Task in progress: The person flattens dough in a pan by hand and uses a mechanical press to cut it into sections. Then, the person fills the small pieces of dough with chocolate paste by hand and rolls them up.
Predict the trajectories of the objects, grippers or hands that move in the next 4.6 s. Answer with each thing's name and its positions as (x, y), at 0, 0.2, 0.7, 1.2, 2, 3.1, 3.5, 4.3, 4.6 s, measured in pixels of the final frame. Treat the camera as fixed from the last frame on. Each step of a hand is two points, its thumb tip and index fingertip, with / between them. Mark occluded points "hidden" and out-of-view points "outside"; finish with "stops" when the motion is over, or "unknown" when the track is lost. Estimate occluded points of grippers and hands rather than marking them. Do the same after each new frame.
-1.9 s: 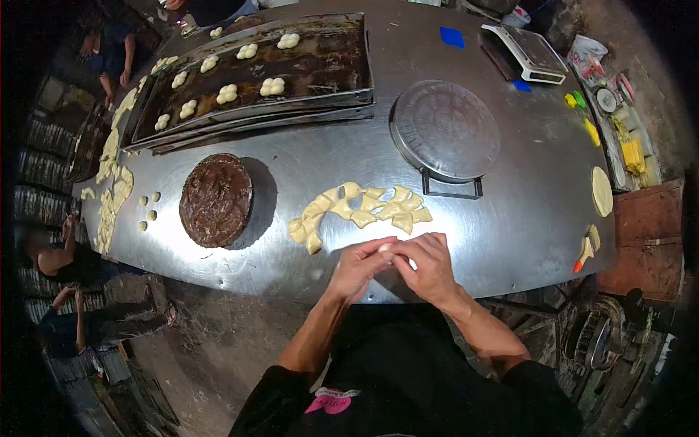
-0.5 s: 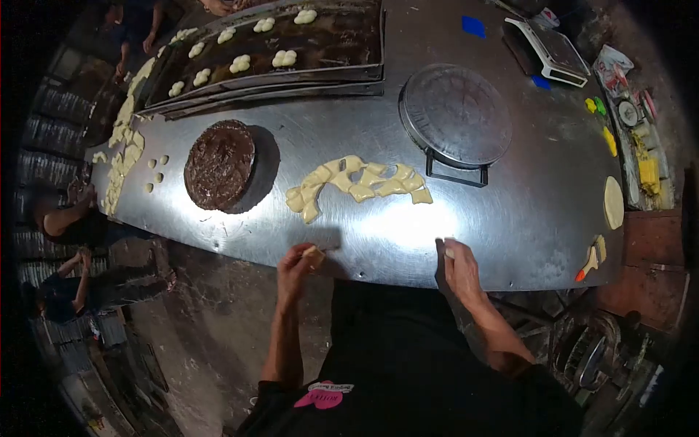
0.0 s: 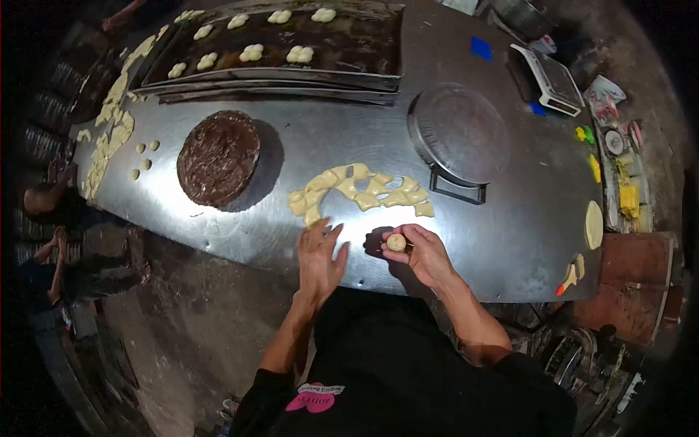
small dough piece: (396, 243) (414, 249) (437, 249) (409, 244) (371, 237) (358, 236) stops
small dough piece: (322, 245) (323, 238) (323, 238) (323, 238) (278, 266) (358, 235) (232, 167) (258, 206) (305, 224)
left hand: (344, 248)/(340, 231) (408, 254)/(409, 241) (437, 259)/(435, 249) (304, 247)/(303, 239) (272, 265)/(276, 258) (345, 241)/(351, 226) (265, 252)/(258, 236) (252, 222)/(258, 212) (290, 236)/(289, 225)
right hand: (405, 228)/(395, 231) (428, 241)/(416, 238) (455, 259)/(449, 246) (444, 253)/(446, 251) (374, 249)/(375, 232) (364, 235)/(360, 213) (245, 172)/(229, 152) (263, 206)/(245, 194) (316, 221)/(304, 207)

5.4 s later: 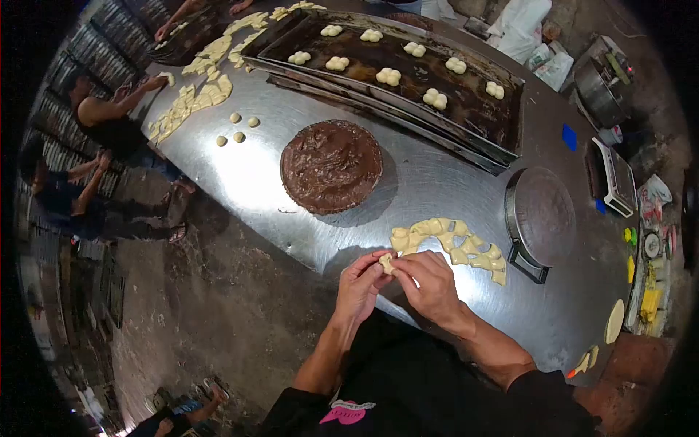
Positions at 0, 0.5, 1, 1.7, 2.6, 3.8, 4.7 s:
small dough piece: (387, 263) (442, 276) (506, 324) hidden hidden (451, 290) (451, 290)
small dough piece: (498, 277) (498, 277) (495, 297) (490, 327) (469, 306) (352, 197) (444, 302)
left hand: (380, 266)/(383, 251) (448, 280)/(455, 267) (507, 283)/(518, 280) (495, 326)/(494, 319) (467, 303)/(469, 295) (350, 265)/(351, 252) (433, 299)/(437, 293)
right hand: (401, 271)/(400, 260) (458, 291)/(463, 287) (513, 335)/(514, 332) (523, 311)/(524, 310) (472, 308)/(473, 295) (360, 203)/(345, 192) (456, 306)/(455, 296)

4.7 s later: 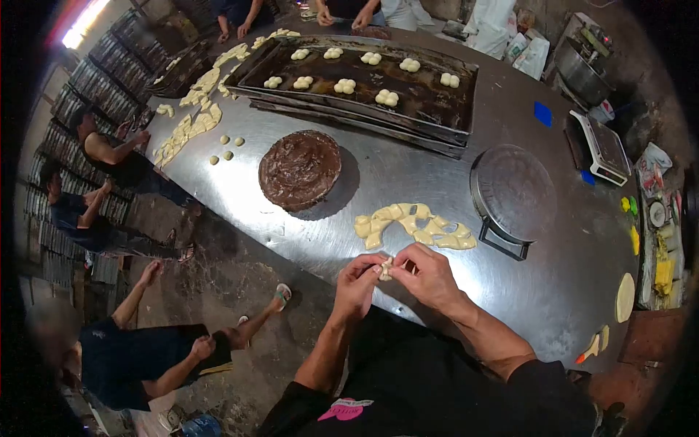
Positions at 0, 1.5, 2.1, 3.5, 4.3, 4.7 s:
small dough piece: (386, 268) hidden hidden hidden (408, 250) (408, 250)
small dough piece: hidden hidden (392, 259) (403, 247) (302, 204) (356, 239)
left hand: (375, 266)/(378, 260) (427, 241)/(427, 234) (378, 259)/(385, 249) (397, 262)/(394, 245) (311, 239)/(315, 232) (344, 249)/(345, 244)
right hand: (393, 268)/(392, 259) (470, 294)/(469, 292) (481, 276)/(482, 274) (411, 244)/(411, 228) (310, 205)/(295, 195) (367, 242)/(356, 228)

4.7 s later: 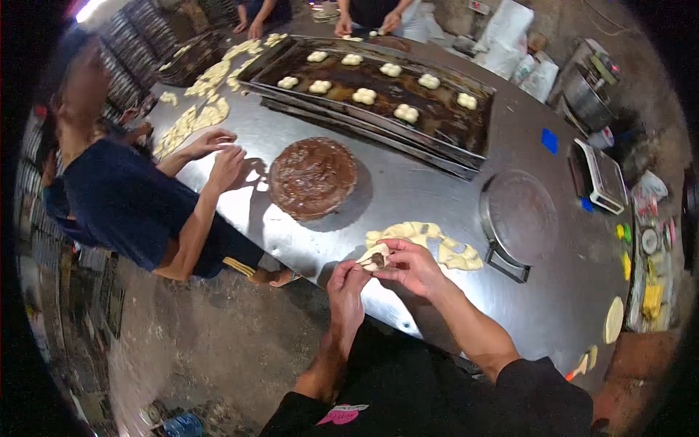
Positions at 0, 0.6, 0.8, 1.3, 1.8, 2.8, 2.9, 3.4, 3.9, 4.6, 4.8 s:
small dough piece: (375, 258) (372, 282) (365, 265) (420, 279) (430, 289) (469, 312) (469, 313) (468, 312) hidden hidden hidden
left hand: (361, 267)/(362, 262) (365, 276)/(369, 268) (357, 262)/(364, 255) (414, 279)/(421, 270) (424, 293)/(430, 276) (423, 301)/(422, 292) (424, 308)/(423, 299) (465, 311)/(466, 304) (409, 296)/(406, 278) (401, 278)/(400, 267) (422, 271)/(424, 255)
right hand: (387, 262)/(375, 246) (378, 275)/(375, 267) (373, 269)/(371, 258) (432, 286)/(434, 279) (438, 296)/(440, 290) (472, 326)/(473, 321) (472, 327)/(472, 319) (476, 310)/(472, 304) (470, 316)/(474, 312) (472, 313)/(473, 310) (461, 308)/(462, 303)

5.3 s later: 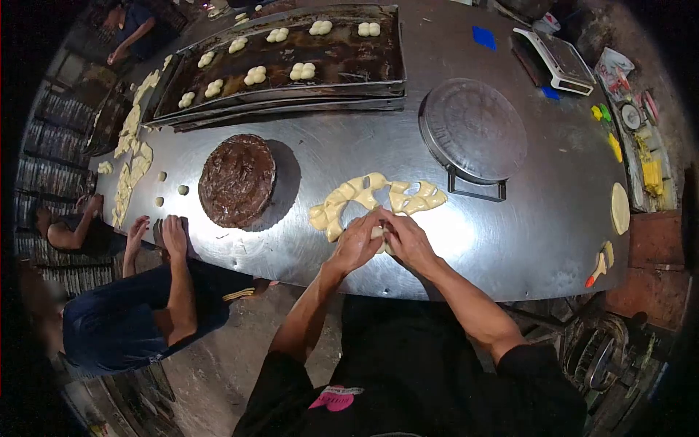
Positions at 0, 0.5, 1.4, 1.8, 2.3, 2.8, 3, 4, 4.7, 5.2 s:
round metal pan with handle: (473, 130) (473, 130) (473, 130) (473, 130) (473, 130) (473, 130) (475, 130) (590, 184) (539, 229) (491, 257)
brush with orange-tipped handle: (601, 264) (601, 264) (601, 264) (601, 264) (601, 264) (601, 264) (601, 264) (601, 264) (605, 265) (601, 148)
small dough piece: (378, 247) (377, 247) hidden hidden hidden (353, 71) stops
small dough piece: (389, 248) (391, 249) hidden hidden hidden (366, 71) stops
small dough piece: (377, 233) (378, 236) hidden hidden hidden (355, 64) stops
small dough piece: (388, 233) (389, 237) hidden hidden (353, 63) (366, 64) stops
left hand: (380, 237)/(381, 206) (377, 252)/(378, 213) (320, 295)/(313, 283) (313, 270)/(310, 257) (266, 263)/(268, 254) (279, 252)/(281, 245) (313, 262)/(312, 251) (411, 287)/(414, 279) (522, 240)/(516, 218) (475, 279)/(466, 262)
right hand: (389, 234)/(387, 211) (394, 252)/(388, 222) (380, 264)/(376, 253) (394, 255)/(387, 245) (342, 68)/(352, 60) (456, 129)/(466, 121) (472, 189)/(481, 190) (621, 229)/(611, 234) (602, 276)/(604, 271) (599, 146)/(598, 146)

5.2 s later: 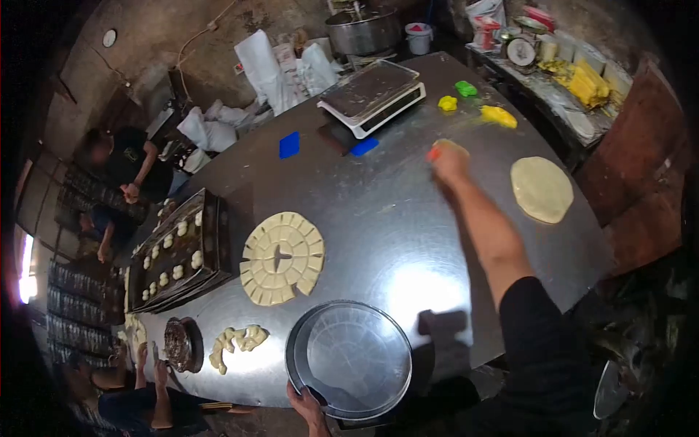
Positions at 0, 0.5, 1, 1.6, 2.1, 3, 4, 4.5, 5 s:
round metal pan with handle: (348, 359) (348, 362) (349, 356) (379, 355) (348, 359) (337, 365) (516, 228) stops
brush with orange-tipped handle: (447, 152) (434, 222) (535, 285) (401, 296) (348, 316) (405, 359) (560, 273) (555, 276) (555, 276)
left hand: (305, 389)/(293, 377) (302, 387)/(289, 376) (302, 377)/(289, 367) (329, 341)/(329, 335) (313, 343)/(313, 334) (306, 341)/(307, 331) (449, 231)/(445, 216) (539, 164)/(535, 158) (546, 174)/(540, 172)
right hand: (424, 163)/(426, 163) (434, 235)/(432, 233) (537, 301)/(538, 291) (402, 304)/(405, 299) (340, 339)/(335, 329) (379, 369)/(384, 365) (555, 271)/(556, 259) (562, 184)/(566, 182) (562, 192)/(557, 183)

